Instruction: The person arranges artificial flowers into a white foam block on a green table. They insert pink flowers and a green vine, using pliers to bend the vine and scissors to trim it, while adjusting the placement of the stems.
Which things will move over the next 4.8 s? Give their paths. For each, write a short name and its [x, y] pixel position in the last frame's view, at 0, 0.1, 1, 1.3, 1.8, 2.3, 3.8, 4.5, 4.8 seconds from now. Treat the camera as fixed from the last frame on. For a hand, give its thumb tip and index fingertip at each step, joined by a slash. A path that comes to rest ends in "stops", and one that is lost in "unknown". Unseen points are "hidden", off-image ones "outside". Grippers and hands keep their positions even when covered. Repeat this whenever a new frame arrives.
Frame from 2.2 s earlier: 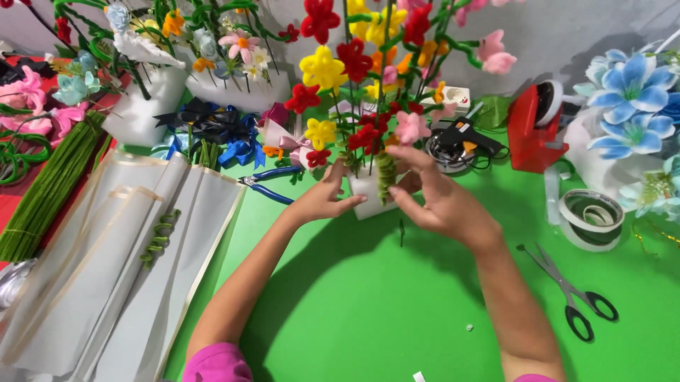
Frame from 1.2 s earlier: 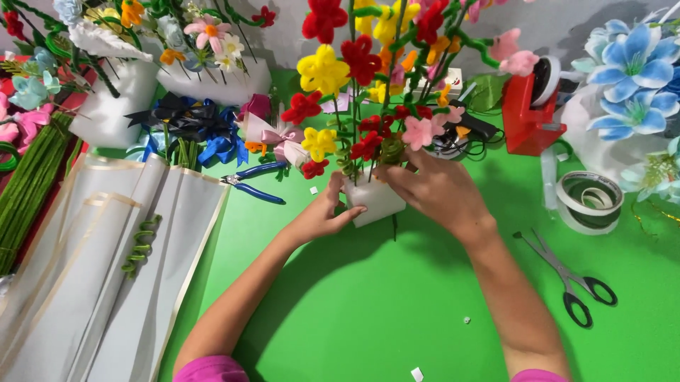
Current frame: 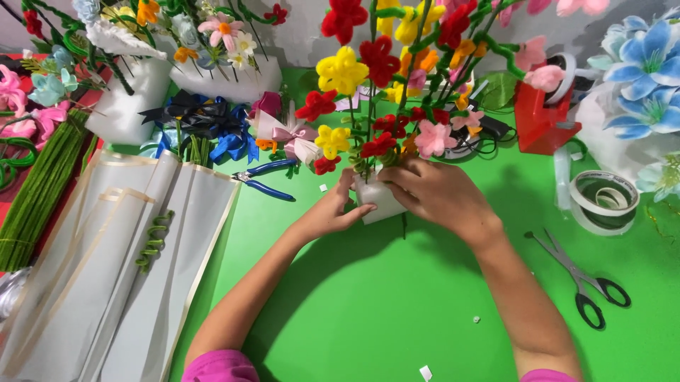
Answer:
green coiled pipe-cleaner vine: [391, 158] [391, 158] [399, 151] [399, 151] [401, 152] [397, 157] [410, 160] stops
right hand: [391, 183]/[389, 178] [383, 191]/[383, 179] [394, 188]/[388, 176] [396, 188]/[389, 175] [392, 188]/[386, 174] [391, 185]/[389, 178] [400, 180]/[395, 172] [399, 182]/[394, 179] [404, 188]/[396, 176]

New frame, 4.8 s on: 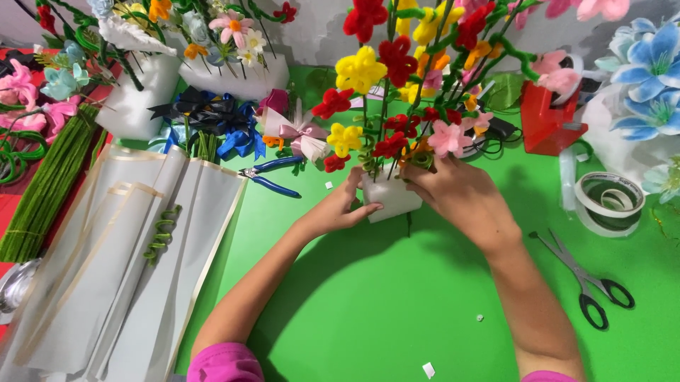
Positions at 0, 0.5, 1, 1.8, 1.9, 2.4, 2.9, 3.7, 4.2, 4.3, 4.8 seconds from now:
green coiled pipe-cleaner vine: [420, 160] [418, 159] [419, 159] [418, 161] [419, 160] [399, 168] [379, 176] [399, 160] [392, 156] stops
right hand: [410, 184]/[402, 172] [419, 172]/[403, 173] [414, 180]/[405, 177] [402, 185]/[402, 183] [403, 183]/[403, 180] [405, 176]/[398, 155] [398, 177]/[395, 147] [405, 170]/[417, 161] [401, 175]/[409, 165] stops

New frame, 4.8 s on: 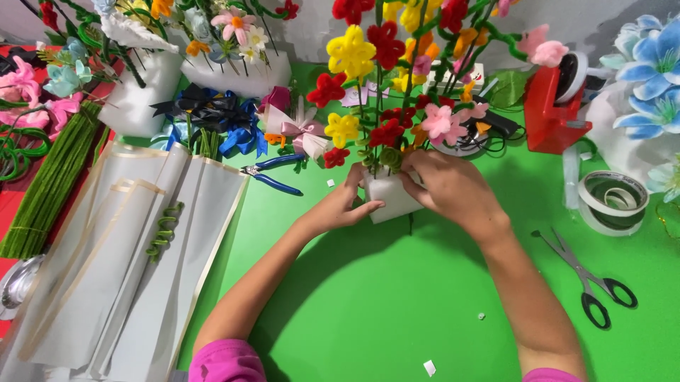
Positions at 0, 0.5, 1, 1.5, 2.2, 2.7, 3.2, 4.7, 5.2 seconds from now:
right hand: [401, 176]/[407, 167] [405, 183]/[411, 169] [401, 185]/[411, 167] [408, 182]/[409, 178] [412, 168]/[413, 162] [415, 168]/[421, 156] [406, 168]/[422, 156] [405, 166]/[411, 162] [407, 181]/[419, 166]

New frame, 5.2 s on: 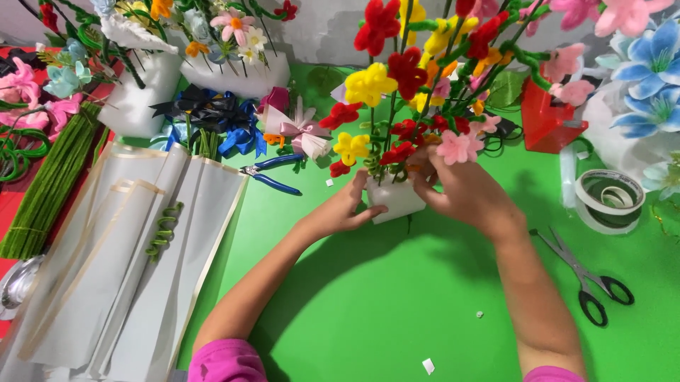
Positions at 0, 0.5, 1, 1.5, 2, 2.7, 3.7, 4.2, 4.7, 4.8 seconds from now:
green coiled pipe-cleaner vine: [394, 169] [392, 172] [394, 172] [394, 172] [389, 170] [390, 173] [410, 179] [412, 169] [407, 172] [406, 170]
right hand: [405, 180]/[417, 165] [409, 186]/[412, 167] [406, 181]/[419, 162] [411, 181]/[420, 166] [395, 183]/[399, 163] [399, 184]/[403, 176] [424, 183]/[439, 165] [412, 183]/[438, 150] [415, 183]/[438, 157] [414, 177]/[443, 153]

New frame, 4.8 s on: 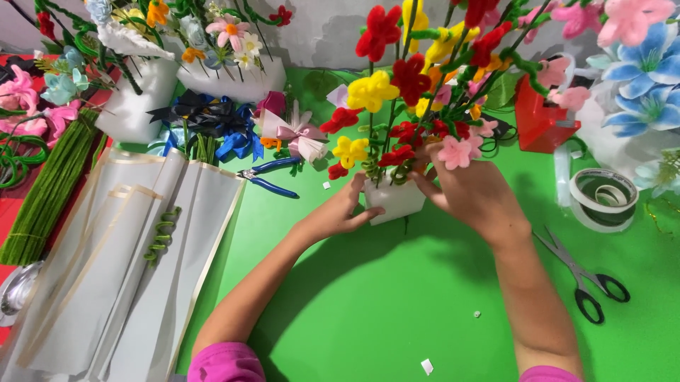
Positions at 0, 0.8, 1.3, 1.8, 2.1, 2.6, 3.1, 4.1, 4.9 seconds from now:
green coiled pipe-cleaner vine: [402, 172] [394, 174] [393, 176] [389, 176] [387, 175] [391, 178] [404, 178] [399, 172] [394, 176]
right hand: [410, 178]/[438, 154] [405, 177]/[427, 157] [403, 183]/[419, 162] [409, 191]/[416, 166] [396, 184]/[396, 168] [393, 189]/[404, 173] [416, 198]/[427, 174] [410, 193]/[423, 160] [407, 194]/[415, 174]

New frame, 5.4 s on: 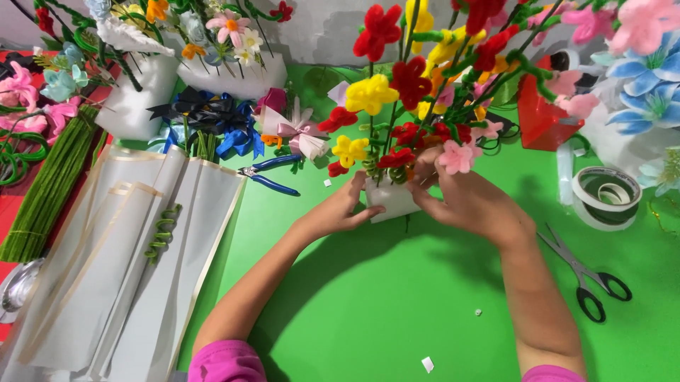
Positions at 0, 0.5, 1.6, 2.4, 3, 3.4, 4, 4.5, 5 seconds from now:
right hand: [402, 184]/[420, 167] [398, 188]/[410, 155] [420, 191]/[429, 154] [417, 216]/[412, 193] [405, 210]/[414, 171] [416, 206]/[420, 172] [396, 204]/[412, 179] [400, 188]/[404, 165] [416, 198]/[428, 167]

